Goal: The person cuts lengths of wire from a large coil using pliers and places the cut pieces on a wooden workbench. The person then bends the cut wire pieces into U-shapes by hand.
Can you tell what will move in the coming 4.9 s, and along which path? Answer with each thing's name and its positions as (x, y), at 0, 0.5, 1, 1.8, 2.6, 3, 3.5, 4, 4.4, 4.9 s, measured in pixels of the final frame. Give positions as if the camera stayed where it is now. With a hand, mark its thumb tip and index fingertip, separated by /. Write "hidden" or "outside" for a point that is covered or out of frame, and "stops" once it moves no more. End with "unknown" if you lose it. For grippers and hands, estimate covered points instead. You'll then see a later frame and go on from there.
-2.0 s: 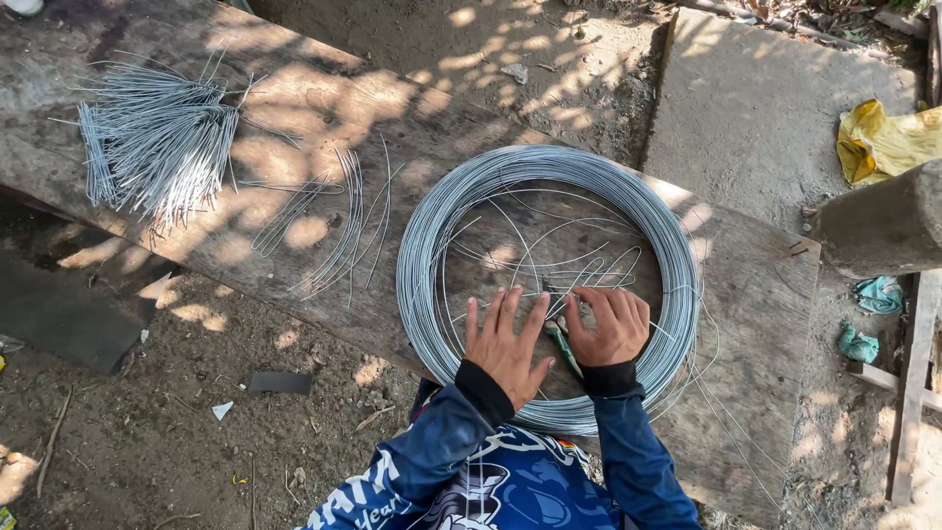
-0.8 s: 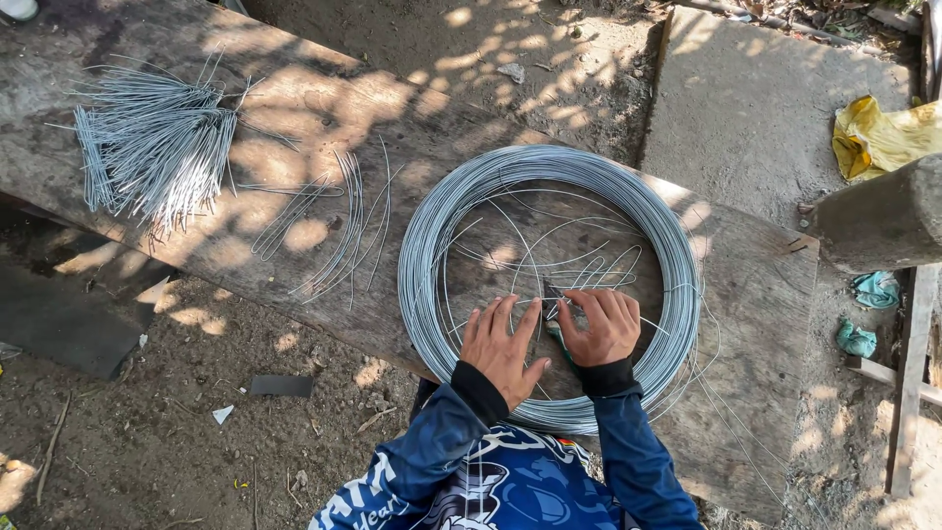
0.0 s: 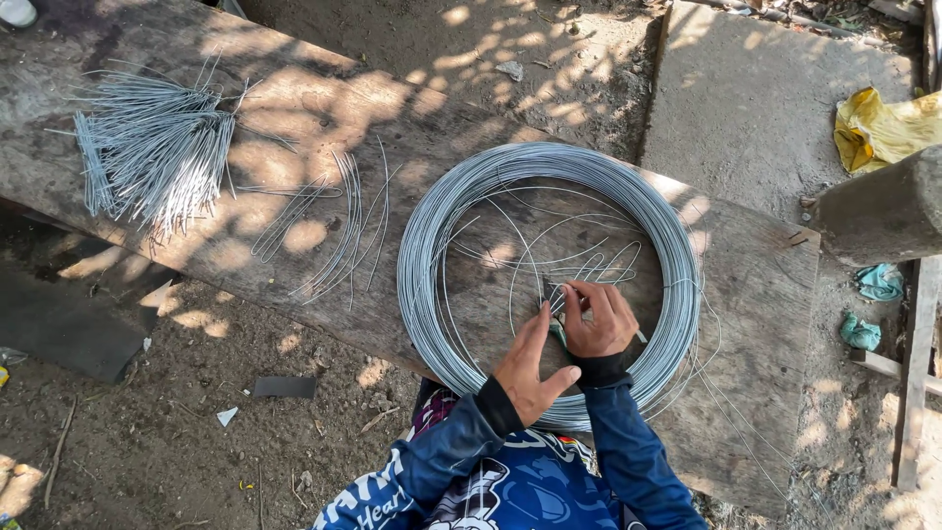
short cut wire piece: (556, 300) (535, 306) (526, 323) (514, 336) (494, 350) (490, 352) (487, 355) (489, 351) (498, 348) (487, 352)
left hand: (578, 372)/(548, 303) (533, 306)/(547, 287) (501, 275)/(523, 288) (492, 273)/(509, 293) (481, 279)/(497, 301) (458, 283)/(481, 300) (466, 278)/(483, 306) (448, 289)/(472, 305) (450, 284)/(478, 299) (453, 278)/(472, 304)
right hand: (565, 283)/(567, 283) (540, 310)/(536, 305) (524, 343)/(514, 344) (510, 360)/(492, 380) (501, 372)/(507, 395) (505, 367)/(506, 389) (502, 372)/(508, 394) (509, 368)/(511, 390) (508, 368)/(509, 392) (502, 372)/(506, 396)

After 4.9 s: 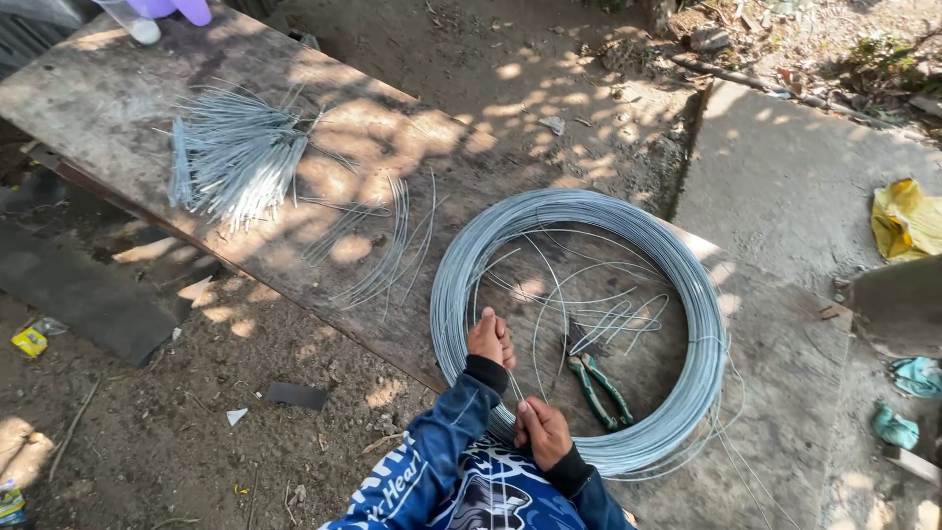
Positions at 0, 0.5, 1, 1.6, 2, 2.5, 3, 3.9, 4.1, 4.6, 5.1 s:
short cut wire piece: (511, 375) (522, 367) (525, 366) (553, 342) (633, 288) stops
short cut wire piece: (555, 280) (555, 280) (555, 280) (555, 280) (555, 280) (558, 294) (563, 313) (576, 344) (595, 349) (586, 353) (594, 358)
left hand: (485, 306)/(499, 333) (500, 300)/(519, 319) (503, 313)/(519, 341) (523, 310)/(547, 327) (535, 337)/(541, 343) (559, 318)/(554, 308) (548, 333)/(562, 342) (508, 335)/(508, 330) (508, 345)/(518, 346) (492, 305)/(502, 317) (504, 304)/(508, 278)
right hand: (521, 402)/(522, 427) (528, 397)/(524, 423) (527, 398)/(527, 423) (550, 387)/(539, 407) (530, 400)/(528, 389) (534, 396)/(532, 389) (582, 412)/(576, 401) (642, 385)/(638, 382) (676, 392)/(671, 386) (696, 391)/(689, 378) (712, 377)/(702, 365)

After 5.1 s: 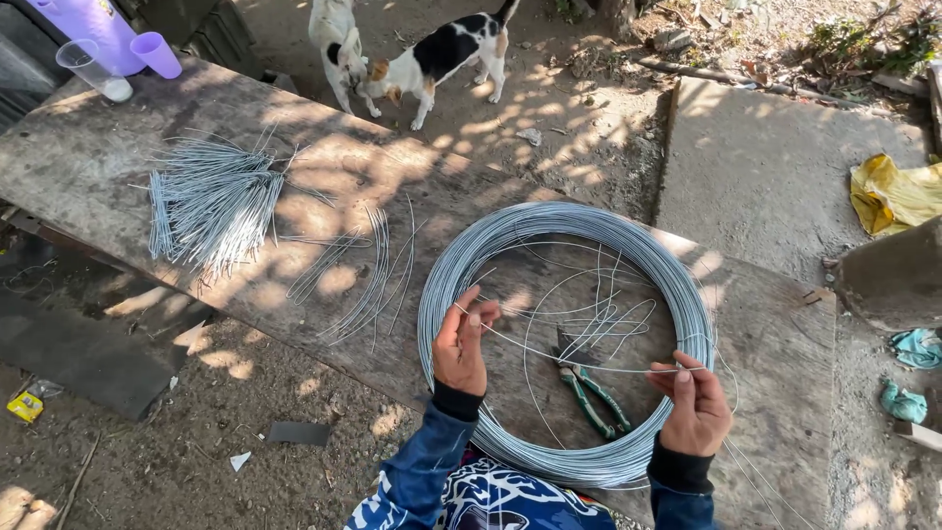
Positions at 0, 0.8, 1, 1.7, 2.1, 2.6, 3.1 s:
short cut wire piece: (567, 362) (573, 374) (575, 377) (566, 392) (558, 395) (560, 402) (559, 408)
left hand: (473, 317)/(477, 290) (492, 327)/(480, 295) (496, 328)/(487, 296) (515, 341)/(515, 307) (518, 342)/(531, 318) (531, 343)/(552, 332) (549, 354)/(569, 350)
right hand: (687, 370)/(678, 359) (682, 368)/(694, 344) (679, 368)/(694, 343) (637, 367)/(643, 338) (614, 370)/(612, 343) (595, 368)/(585, 355) (574, 368)/(564, 356)

